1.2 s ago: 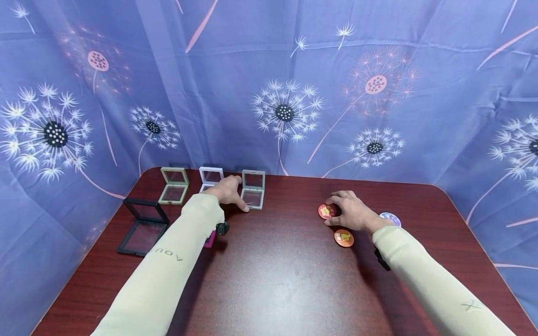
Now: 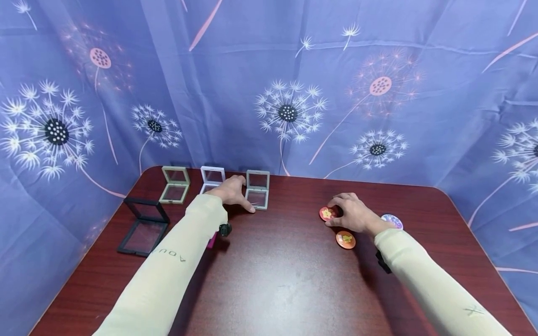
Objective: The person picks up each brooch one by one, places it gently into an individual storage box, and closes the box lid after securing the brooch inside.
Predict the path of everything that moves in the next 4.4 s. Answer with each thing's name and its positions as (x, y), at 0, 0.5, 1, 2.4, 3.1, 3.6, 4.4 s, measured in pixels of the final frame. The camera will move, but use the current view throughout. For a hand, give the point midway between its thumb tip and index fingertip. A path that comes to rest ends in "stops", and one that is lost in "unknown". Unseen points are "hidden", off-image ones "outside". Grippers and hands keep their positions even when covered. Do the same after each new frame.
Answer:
red round brooch: (328, 214) (328, 215) (320, 210) (276, 194) (274, 192) (271, 192) (269, 193)
right hand: (330, 215) (331, 216) (325, 210) (280, 195) (277, 194) (275, 194) (272, 194)

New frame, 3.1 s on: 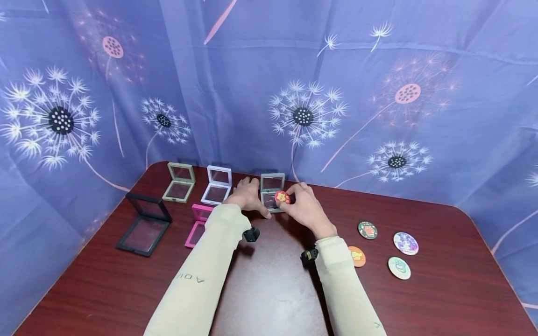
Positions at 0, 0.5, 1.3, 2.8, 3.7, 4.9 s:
right hand: (286, 200) (283, 200) (280, 200) (287, 180) (288, 191) (288, 197)

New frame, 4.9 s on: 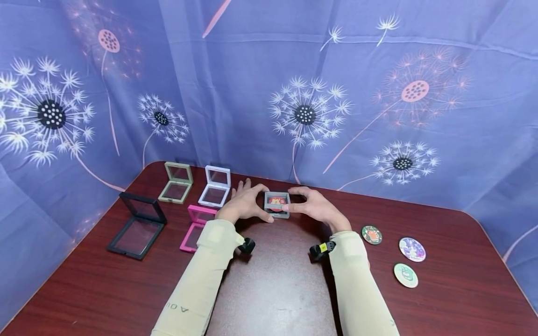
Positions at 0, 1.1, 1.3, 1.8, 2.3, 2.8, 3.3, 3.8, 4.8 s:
gray storage box: (277, 204) (279, 205) (279, 205) (278, 205) (279, 206) (279, 206) (279, 206) (281, 206) (299, 206)
red round brooch: (277, 203) (277, 203) (277, 203) (277, 203) (277, 203) (277, 203) (277, 203) (281, 205) (299, 205)
left hand: (273, 204) (275, 205) (275, 205) (275, 204) (275, 205) (276, 206) (275, 206) (277, 192) (239, 191)
right hand: (289, 199) (289, 203) (289, 204) (289, 204) (289, 204) (285, 203) (285, 204) (286, 205) (305, 205)

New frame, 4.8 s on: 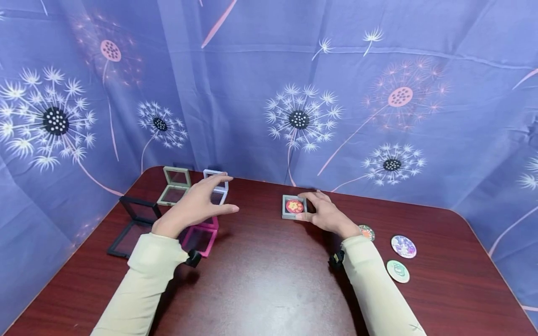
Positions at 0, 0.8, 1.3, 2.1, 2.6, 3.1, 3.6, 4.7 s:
gray storage box: (294, 207) (313, 209) (324, 209) (342, 210) (351, 210) (360, 211) (367, 211) (376, 212)
red round brooch: (294, 206) (313, 208) (324, 208) (342, 209) (351, 209) (361, 210) (368, 211) (377, 211)
pink storage box: (200, 236) (200, 236) (200, 236) (203, 230) (209, 229) (219, 224) (232, 222) (262, 221)
left hand: (237, 193) (206, 208) (200, 216) (199, 213) (205, 211) (212, 208) (226, 207) (256, 206)
right hand: (301, 206) (319, 207) (330, 207) (347, 209) (357, 209) (366, 210) (375, 211) (384, 211)

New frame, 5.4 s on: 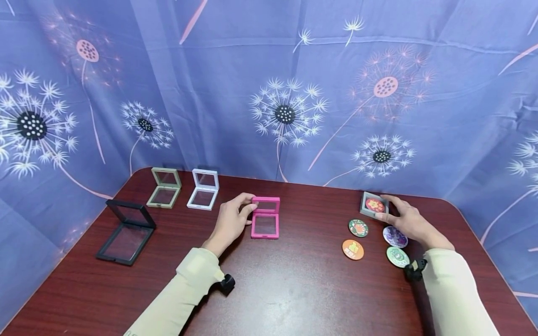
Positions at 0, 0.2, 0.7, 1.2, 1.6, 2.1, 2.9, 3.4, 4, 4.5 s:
dark green round brooch with orange motif: (358, 228) (358, 228) (358, 228) (358, 228) (358, 228) (358, 228) (357, 226) (355, 226) (351, 223) (337, 220)
left hand: (259, 203) (260, 203) (262, 203) (264, 218) (262, 225) stops
right hand: (382, 205) (383, 205) (384, 205) (380, 202) (365, 216) (359, 225) (360, 230) (357, 229) (354, 227) (339, 223)

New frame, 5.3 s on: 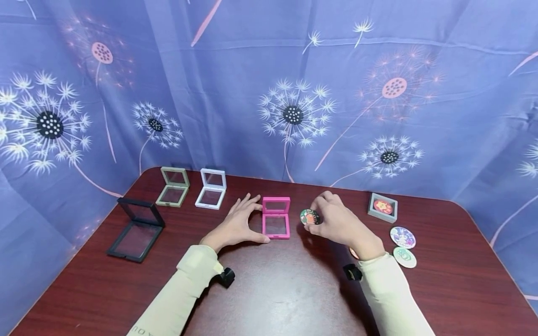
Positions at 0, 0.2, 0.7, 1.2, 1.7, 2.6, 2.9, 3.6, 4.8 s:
dark green round brooch with orange motif: (310, 217) (302, 217) (290, 216) (284, 219) (279, 221) stops
right hand: (314, 221) (306, 220) (294, 218) (286, 221) (282, 224) (278, 224) (278, 225) (280, 225) (285, 202)

